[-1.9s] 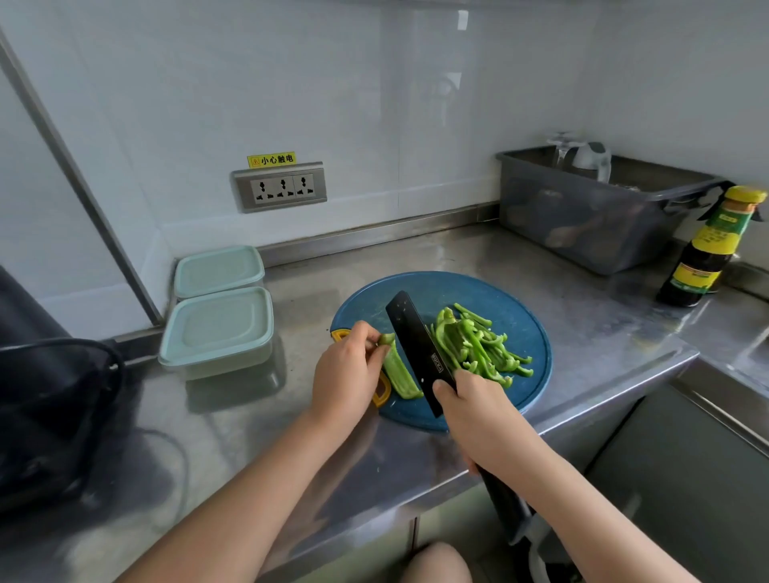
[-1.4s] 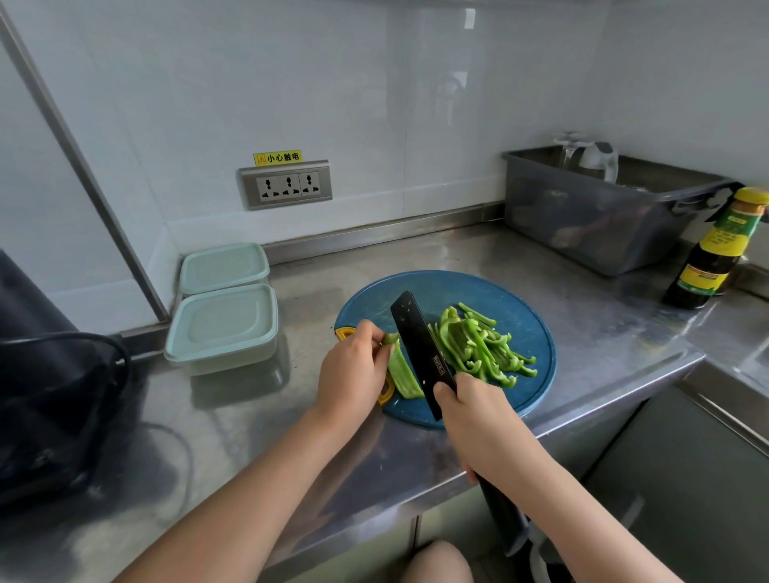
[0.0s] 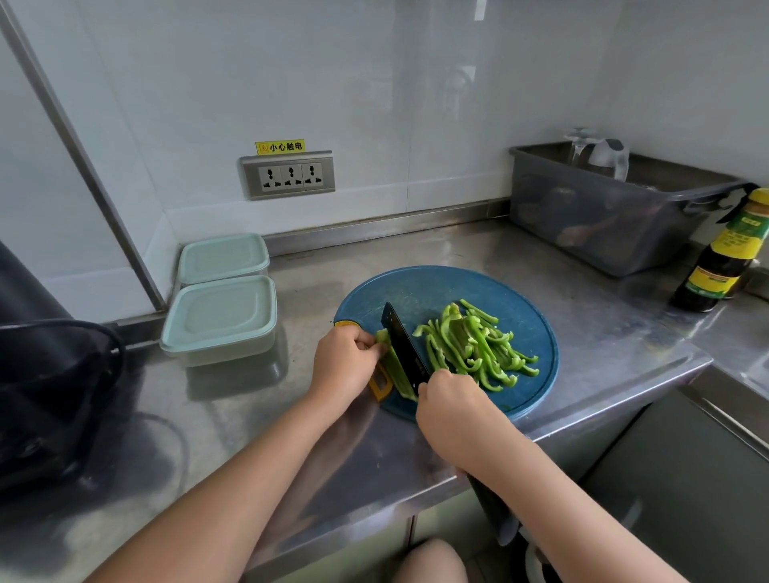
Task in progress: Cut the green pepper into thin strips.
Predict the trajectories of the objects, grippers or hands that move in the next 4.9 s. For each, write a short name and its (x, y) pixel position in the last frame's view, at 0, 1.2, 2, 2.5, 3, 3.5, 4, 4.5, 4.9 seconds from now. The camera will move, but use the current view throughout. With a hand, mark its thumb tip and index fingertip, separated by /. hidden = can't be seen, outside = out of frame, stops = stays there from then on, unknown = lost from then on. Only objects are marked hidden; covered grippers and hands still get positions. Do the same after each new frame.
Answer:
black kitchen knife: (418, 380) (442, 368) (426, 366) (418, 366) (411, 363) (386, 331) (444, 357) (427, 362) (425, 359)
green pepper piece: (395, 367) (401, 360) (398, 362) (398, 361) (395, 361) (378, 335) (400, 362) stops
left hand: (385, 339)/(375, 344) (389, 334)/(383, 332) (388, 339)/(376, 343) (391, 336)/(378, 339) (385, 332)/(379, 343) (377, 333)/(371, 349) (395, 341)/(389, 334) (389, 337)/(383, 328) (389, 338)/(383, 330)
right hand: (425, 388)/(430, 407) (441, 361)/(455, 393) (422, 367)/(438, 392) (422, 367)/(434, 388) (418, 373)/(418, 382) (390, 353)/(396, 364) (442, 347)/(452, 379) (426, 358)/(441, 386) (424, 355)/(436, 386)

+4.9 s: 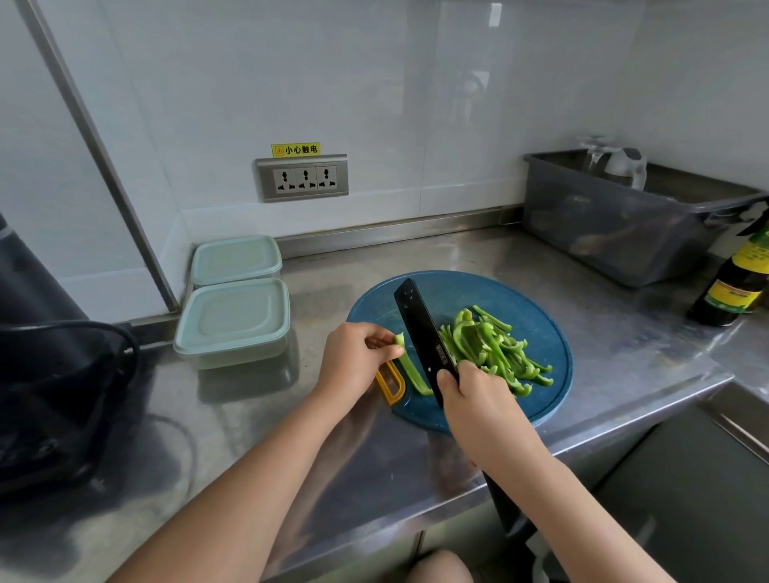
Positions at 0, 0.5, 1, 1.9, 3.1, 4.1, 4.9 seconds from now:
black kitchen knife: (441, 369) (436, 378) (427, 373) (420, 371) (458, 377) (534, 327) (577, 328)
left hand: (403, 346)/(396, 337) (402, 343)/(392, 337) (400, 334)/(391, 340) (391, 330)/(387, 331) (397, 331)/(392, 330) (493, 351)/(519, 285) (437, 335)/(416, 281)
right hand: (440, 365)/(453, 397) (434, 375)/(448, 400) (437, 382)/(443, 390) (439, 388)/(436, 380) (460, 368)/(464, 392) (550, 326)/(548, 310) (588, 338)/(609, 326)

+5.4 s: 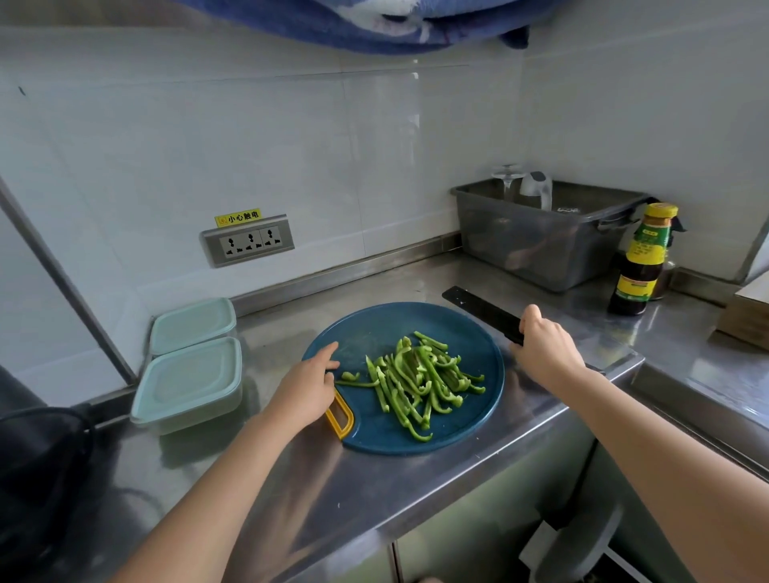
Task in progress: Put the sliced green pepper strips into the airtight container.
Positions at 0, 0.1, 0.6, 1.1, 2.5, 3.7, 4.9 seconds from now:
black kitchen knife: (511, 326) (515, 327) (507, 332) (494, 352) stops
round blue cutting board: (404, 376) (406, 381) (409, 386) (409, 386) (409, 386) (409, 386) (420, 366)
pile of green pepper strips: (418, 381) (418, 381) (418, 381) (418, 381) (418, 381) (418, 381) (437, 364)
clear plastic container: (192, 410) (192, 410) (192, 410) (248, 430) (277, 445) (263, 434) (263, 434)
mint green container lid: (187, 379) (187, 379) (187, 379) (243, 402) (272, 421) (263, 285) (309, 325)
left hand: (330, 370)/(336, 336) (331, 373)/(339, 338) (250, 414)/(253, 359) (277, 435)/(270, 422) (252, 486)/(267, 379) (233, 278)/(244, 279) (330, 323)/(322, 359)
right hand: (520, 343)/(530, 331) (516, 342)/(530, 331) (508, 343)/(516, 334) (419, 348)/(418, 342) (320, 460)/(314, 417) (304, 394)/(304, 366) (508, 336)/(498, 338)

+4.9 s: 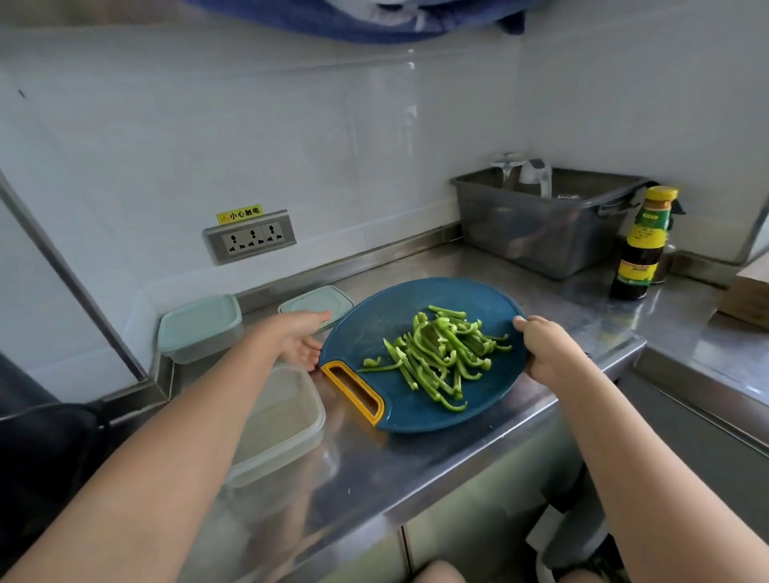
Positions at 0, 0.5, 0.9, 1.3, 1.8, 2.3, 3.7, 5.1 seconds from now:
black kitchen knife: (496, 336) (496, 336) (496, 336) (496, 336) (511, 332) (403, 293) (419, 428) (426, 378)
round blue cutting board: (424, 355) (362, 272) (268, 284) (274, 298) (294, 306) (290, 313) (280, 315) (286, 308)
pile of green pepper strips: (441, 352) (361, 268) (276, 282) (290, 300) (309, 313) (299, 325) (291, 352) (309, 344)
clear plastic container: (276, 426) (276, 426) (265, 426) (346, 397) (346, 407) stops
left hand: (334, 316)/(327, 352) (280, 267)/(303, 263) (194, 283)/(204, 280) (226, 295)/(233, 291) (252, 306)/(257, 303) (239, 315)/(249, 309) (243, 323)/(254, 315) (255, 320)/(263, 309)
right hand: (510, 324)/(500, 325) (460, 241)/(448, 244) (299, 406)/(324, 415) (386, 377)/(405, 386) (527, 344)/(532, 325) (422, 294)/(431, 290) (450, 414)/(456, 409) (462, 382)/(458, 374)

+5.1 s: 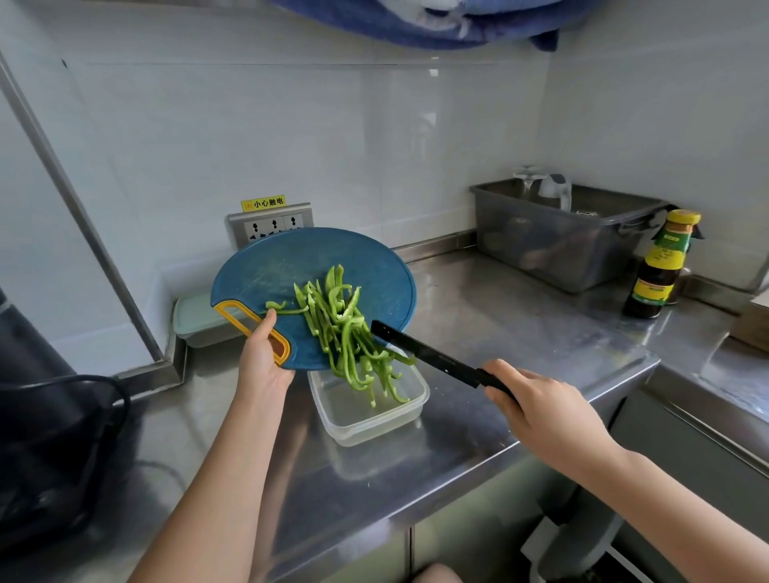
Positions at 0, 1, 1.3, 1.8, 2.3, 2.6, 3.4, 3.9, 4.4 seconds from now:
black kitchen knife: (471, 375) (434, 278) (448, 304) (468, 349) (479, 330) (426, 268) (430, 304) (470, 330) (421, 264)
round blue cutting board: (314, 298) (326, 290) (331, 291) (320, 292) (320, 287) (327, 286) (334, 290) (328, 285) (332, 284)
pile of green pepper strips: (345, 334) (346, 342) (352, 345) (352, 359) (354, 374) (353, 372) (357, 378) (360, 385) (363, 389)
left hand: (279, 309)/(287, 299) (283, 302)/(291, 292) (291, 303)/(300, 292) (286, 302)/(296, 293) (286, 298)/(298, 289) (283, 291)/(306, 284) (282, 293)/(305, 290) (285, 291)/(309, 286) (259, 284)/(300, 276)
right hand: (488, 385)/(484, 376) (451, 283)/(449, 274) (469, 312)/(467, 302) (488, 355)/(482, 346) (499, 340)/(495, 328) (446, 267)/(438, 257) (457, 308)/(436, 297) (500, 334)/(478, 321) (446, 265)/(429, 256)

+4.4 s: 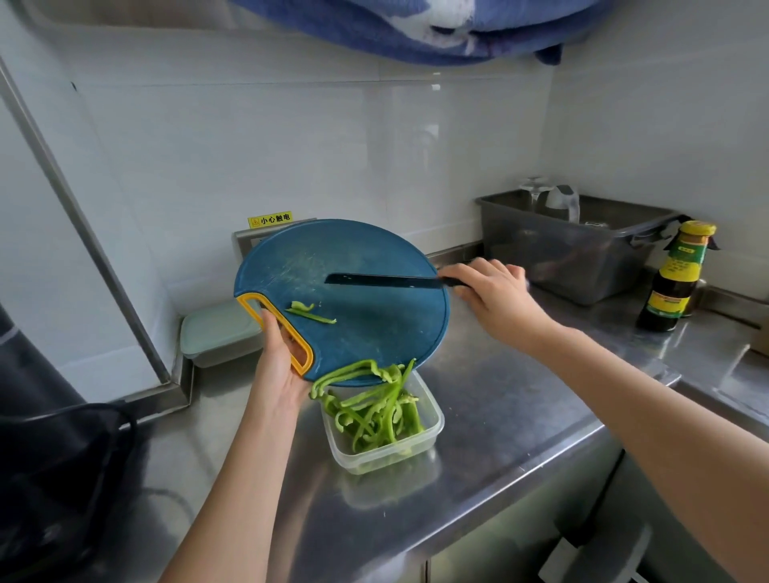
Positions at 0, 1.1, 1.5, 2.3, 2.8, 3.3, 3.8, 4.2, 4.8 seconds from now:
black kitchen knife: (435, 282) (457, 346) (469, 342) (450, 355) (385, 332) (458, 341) (572, 294) (562, 296) (518, 323)
round blue cutting board: (342, 302) (343, 298) (327, 289) (269, 276) (246, 275) (262, 278) (361, 285) (475, 308) (476, 330)
left hand: (269, 304)/(309, 294) (274, 306)/(303, 296) (286, 305)/(306, 294) (227, 304)/(251, 284) (208, 305)/(227, 286) (222, 303)/(242, 285) (313, 265)/(331, 269) (421, 293)/(421, 295) (345, 355)/(335, 329)
right hand: (459, 282)/(441, 273) (481, 342)/(460, 339) (487, 336)/(467, 334) (482, 345)/(456, 342) (440, 319)/(391, 320) (510, 331)/(462, 329) (584, 303)/(574, 294) (567, 303)/(562, 289) (514, 333)/(517, 313)

